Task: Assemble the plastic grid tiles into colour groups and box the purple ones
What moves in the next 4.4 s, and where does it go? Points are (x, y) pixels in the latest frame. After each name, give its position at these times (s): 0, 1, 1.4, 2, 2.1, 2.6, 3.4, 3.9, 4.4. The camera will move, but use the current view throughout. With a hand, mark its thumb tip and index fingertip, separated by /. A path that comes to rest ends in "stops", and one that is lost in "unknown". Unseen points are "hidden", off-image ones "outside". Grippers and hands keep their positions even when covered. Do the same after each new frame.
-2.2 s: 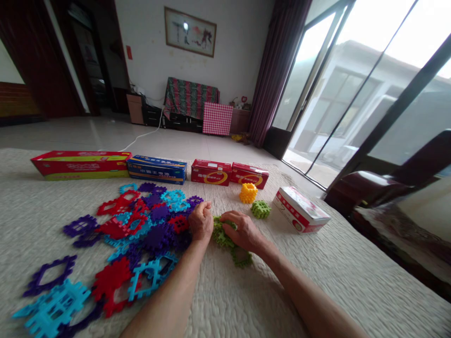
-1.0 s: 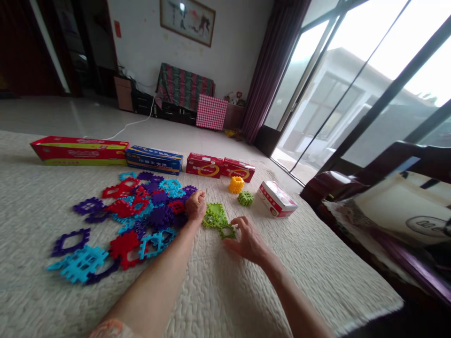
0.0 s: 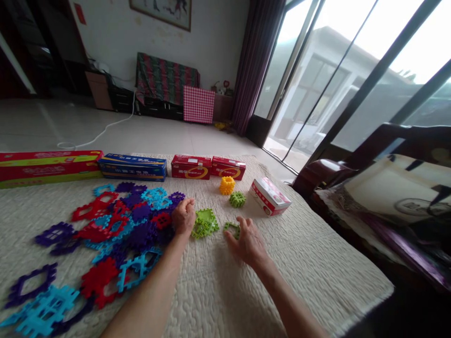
green square frame tile: (232, 229) (240, 194) (239, 195) (237, 195) (237, 195) (237, 195) (237, 195) hidden hidden
green grid tile: hidden hidden hidden hidden hidden (202, 223) (209, 215) (238, 192) (238, 194)
right hand: (229, 232)/(235, 220) (239, 199)/(242, 188) (237, 199)/(240, 188) (217, 228)/(211, 215) (216, 234)/(209, 217) (212, 238)/(205, 224) (218, 223)/(215, 211) (238, 197)/(243, 190) (241, 196)/(245, 189)

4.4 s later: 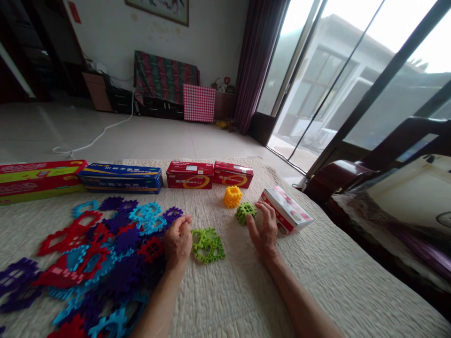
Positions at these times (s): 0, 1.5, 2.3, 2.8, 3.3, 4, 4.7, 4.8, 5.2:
green open-centre tile: hidden hidden hidden hidden (215, 245) (216, 244) (234, 222) (247, 211) (248, 210)
left hand: (185, 223)/(190, 217) (200, 224)/(204, 216) (197, 227)/(207, 220) (194, 225)/(202, 219) stops
right hand: (251, 215)/(256, 205) (225, 242)/(223, 223) (230, 240)/(228, 222) (234, 247)/(214, 230) (227, 255)/(207, 237) (228, 256)/(209, 240) (241, 235)/(227, 218) (252, 222)/(240, 206) (256, 214)/(248, 202)

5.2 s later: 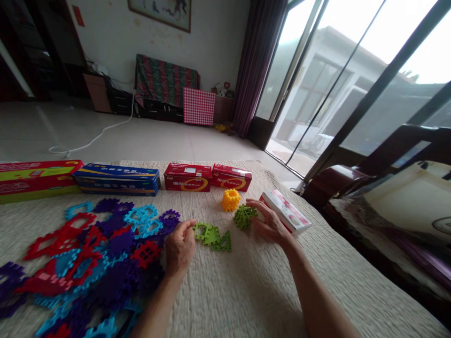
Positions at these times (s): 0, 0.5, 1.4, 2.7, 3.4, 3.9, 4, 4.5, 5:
solid green square tile: (211, 236) (211, 236) (211, 237) (218, 239) (216, 243) (244, 211) stops
left hand: (190, 228)/(196, 222) (190, 228)/(196, 222) (187, 228)/(194, 221) (197, 233)/(207, 230) (196, 232)/(206, 228) (196, 232)/(205, 229) (196, 232)/(205, 229) (193, 231)/(202, 226) (192, 232)/(200, 222)
right hand: (254, 218)/(246, 206) (252, 217)/(245, 208) (222, 242)/(216, 243) (223, 230)/(214, 231) (217, 254)/(209, 239) (246, 221)/(239, 202) (250, 220)/(242, 201) (251, 217)/(242, 201) (213, 248)/(206, 228)

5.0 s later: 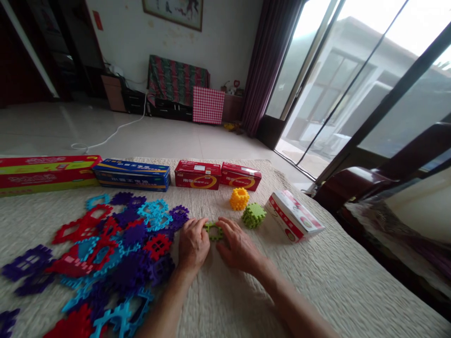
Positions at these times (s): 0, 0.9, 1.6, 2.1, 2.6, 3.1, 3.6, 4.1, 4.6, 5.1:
green cut-out square tile: (214, 231) (226, 225) (255, 211) (255, 211) (255, 211) (255, 211) hidden hidden hidden hidden
green triangular tile: (234, 253) (234, 253) (234, 253) (234, 253) (234, 253) (228, 243) (256, 207) (257, 211) stops
right hand: (222, 246)/(214, 225) (223, 235)/(224, 215) (254, 213)/(253, 199) (243, 263)/(233, 253) (237, 250)/(227, 232) (234, 249)/(223, 237) (264, 211)/(254, 199) (238, 231)/(227, 226) (228, 235)/(220, 229) (223, 236)/(215, 231)

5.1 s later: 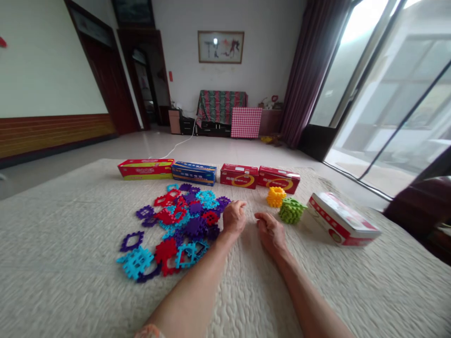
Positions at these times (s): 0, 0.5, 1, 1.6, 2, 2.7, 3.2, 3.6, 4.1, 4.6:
solid red square tile: hidden hidden hidden (193, 214) (191, 211) (236, 218) stops
bunch of red cut-out tiles: hidden hidden hidden hidden hidden (165, 197) (175, 190) (175, 194) (182, 200) (181, 196)
left hand: (240, 208)/(247, 203) (200, 200)/(203, 191) (174, 210)/(179, 201) (195, 215)/(194, 207) (196, 215)/(194, 204) (216, 195)/(215, 190) (180, 194)/(178, 188) (175, 202)/(179, 197) (175, 202)/(180, 198) (173, 189)/(180, 185)
right hand: (262, 220)/(255, 217) (257, 220)/(251, 218) (256, 220)/(251, 218) (256, 220)/(251, 218) (256, 220)/(252, 218) (250, 219)/(248, 212) (236, 228)/(231, 217) (235, 229)/(231, 216) (191, 205)/(190, 198) (190, 203)/(189, 200)

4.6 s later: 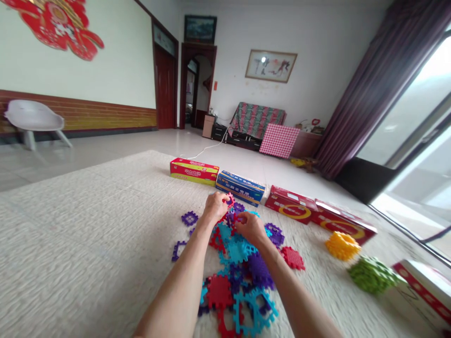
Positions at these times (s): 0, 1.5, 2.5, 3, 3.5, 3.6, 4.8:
bunch of red cut-out tiles: (233, 214) (255, 245) (325, 271) (326, 276) stops
bunch of red tiles: hidden (213, 223) (216, 221) (223, 235) (225, 238) (227, 240) (269, 244)
left hand: (223, 203)/(229, 200) (245, 241)/(251, 235) (213, 219)/(213, 214) (218, 227)/(223, 221) (220, 233)/(224, 224) (220, 233)/(224, 224) (253, 233)/(254, 224)
right hand: (238, 223)/(236, 218) (271, 254)/(265, 247) (338, 267)/(340, 259) (266, 247)/(258, 233) (245, 229)/(243, 225) (244, 230)/(244, 227) (262, 240)/(261, 225)

